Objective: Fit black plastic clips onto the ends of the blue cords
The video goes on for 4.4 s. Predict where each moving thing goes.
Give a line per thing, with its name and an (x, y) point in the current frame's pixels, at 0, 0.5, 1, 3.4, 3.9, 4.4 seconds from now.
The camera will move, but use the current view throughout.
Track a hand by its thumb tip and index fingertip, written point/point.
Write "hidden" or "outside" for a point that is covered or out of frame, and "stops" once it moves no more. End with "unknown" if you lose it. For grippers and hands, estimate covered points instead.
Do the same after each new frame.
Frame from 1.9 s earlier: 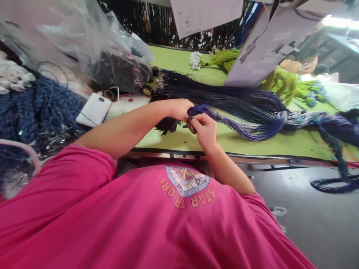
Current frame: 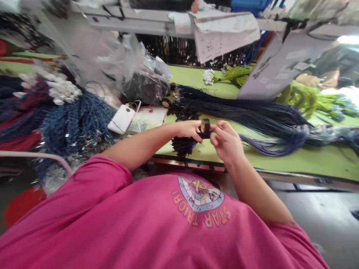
black tape roll: (206, 128) (207, 126) (208, 124) hidden hidden (206, 141)
blue cord bundle with black clips: (247, 141) (224, 133) (226, 141) hidden hidden outside
left hand: (202, 142)/(211, 132) (214, 131)/(208, 130) (201, 137)/(212, 119) (257, 124)/(261, 122) (253, 124)/(257, 123) (253, 124)/(255, 122)

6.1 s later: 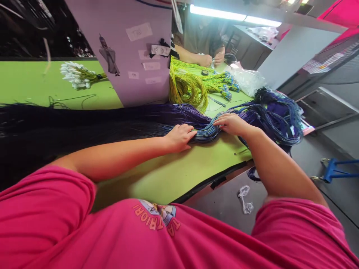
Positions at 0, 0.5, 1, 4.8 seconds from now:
teal-blue cord bundle: (206, 132) (198, 115) (128, 133) (122, 227)
left hand: (189, 147)/(195, 132) (118, 160)/(126, 155) outside/(15, 168) outside
right hand: (220, 126)/(213, 126) (220, 112)/(220, 113) (155, 136)/(162, 133) (161, 161)/(167, 147)

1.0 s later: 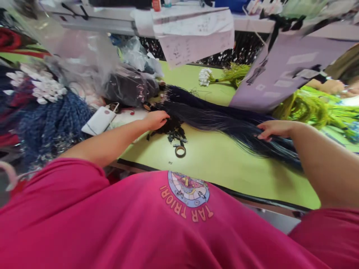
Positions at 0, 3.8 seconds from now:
teal-blue cord bundle: (236, 127) (217, 183)
left hand: (167, 121)/(170, 118) (166, 137)/(165, 141)
right hand: (254, 139)/(259, 140) (266, 160)/(275, 153)

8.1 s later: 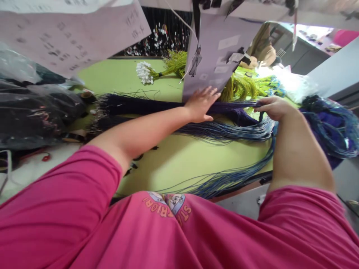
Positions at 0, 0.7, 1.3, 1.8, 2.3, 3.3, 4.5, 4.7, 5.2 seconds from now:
teal-blue cord bundle: (224, 182) (224, 182) (224, 182) (224, 182) (224, 182) (224, 182) (173, 194) (170, 200) (175, 198)
purple-blue cord bundle: (230, 107) (216, 95) (179, 82) (153, 100) (128, 100) (160, 158) (166, 176) (165, 176) (169, 172)
left hand: (209, 118)/(218, 94) (184, 91)/(185, 90) (175, 85)/(176, 83) (122, 88)/(130, 84) (104, 101)/(80, 66) (96, 140)/(103, 136) (136, 207)/(139, 183) (111, 201)/(120, 194) (130, 201)/(138, 195)
right hand: (252, 111)/(252, 107) (249, 111)/(248, 110) (184, 92)/(188, 92) (167, 122)/(170, 116) (133, 101)/(142, 101) (187, 160)/(197, 164) (167, 173)/(171, 168) (168, 172)/(171, 166) (176, 171)/(180, 168)

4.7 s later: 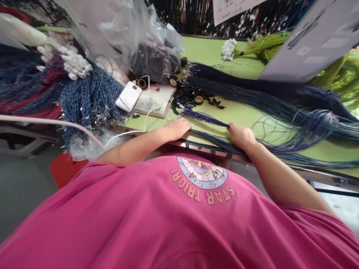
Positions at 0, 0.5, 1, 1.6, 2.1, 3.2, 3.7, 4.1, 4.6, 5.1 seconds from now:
teal-blue cord bundle: (227, 146) (230, 148) (223, 146) (226, 145) (225, 146) (244, 142) stops
purple-blue cord bundle: (230, 127) (227, 129) (222, 130) (214, 116) stops
left hand: (185, 128)/(188, 129) (197, 134)/(199, 136) (191, 140)/(196, 131) (178, 135)/(182, 132) (174, 115)/(173, 114) (186, 112)/(183, 109) (186, 115)/(184, 108) (187, 116)/(183, 111) (185, 117)/(184, 113) (186, 119)/(183, 113)
right hand: (229, 129)/(230, 129) (233, 134)/(234, 136) (230, 135)/(230, 132) (193, 138)/(195, 140) (194, 135)/(191, 137) (195, 115)/(194, 120) (194, 116)/(193, 122) (192, 118)/(192, 123) (191, 119)/(191, 123) (188, 119)/(188, 124)

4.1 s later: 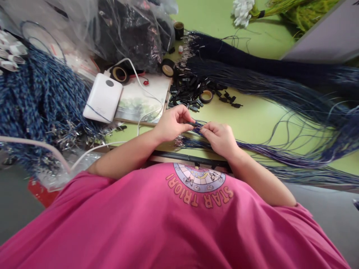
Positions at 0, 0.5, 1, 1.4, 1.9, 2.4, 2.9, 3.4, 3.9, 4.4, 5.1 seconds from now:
small black plastic clip: (194, 124) (193, 125) (193, 127) (184, 126) (184, 124) (190, 124) (193, 123) (192, 124) (195, 126) hidden hidden
left hand: (195, 129)/(189, 121) (192, 129)/(190, 122) (193, 132)/(189, 123) (182, 130)/(184, 124) (184, 131)/(184, 124) (191, 128)/(186, 119) (193, 128)/(186, 120) (192, 129)/(186, 120) (194, 126)/(189, 119) (159, 117)/(159, 107) (178, 105)/(186, 97)
right hand: (202, 130)/(201, 135) (200, 131)/(200, 136) (196, 132)/(197, 137) (197, 128)/(194, 131) (204, 125)/(201, 123) (207, 128)/(201, 132) (204, 130)/(201, 133) (203, 131)/(198, 133) (198, 132)/(198, 134) (245, 107)/(252, 114) (216, 123)/(210, 121)

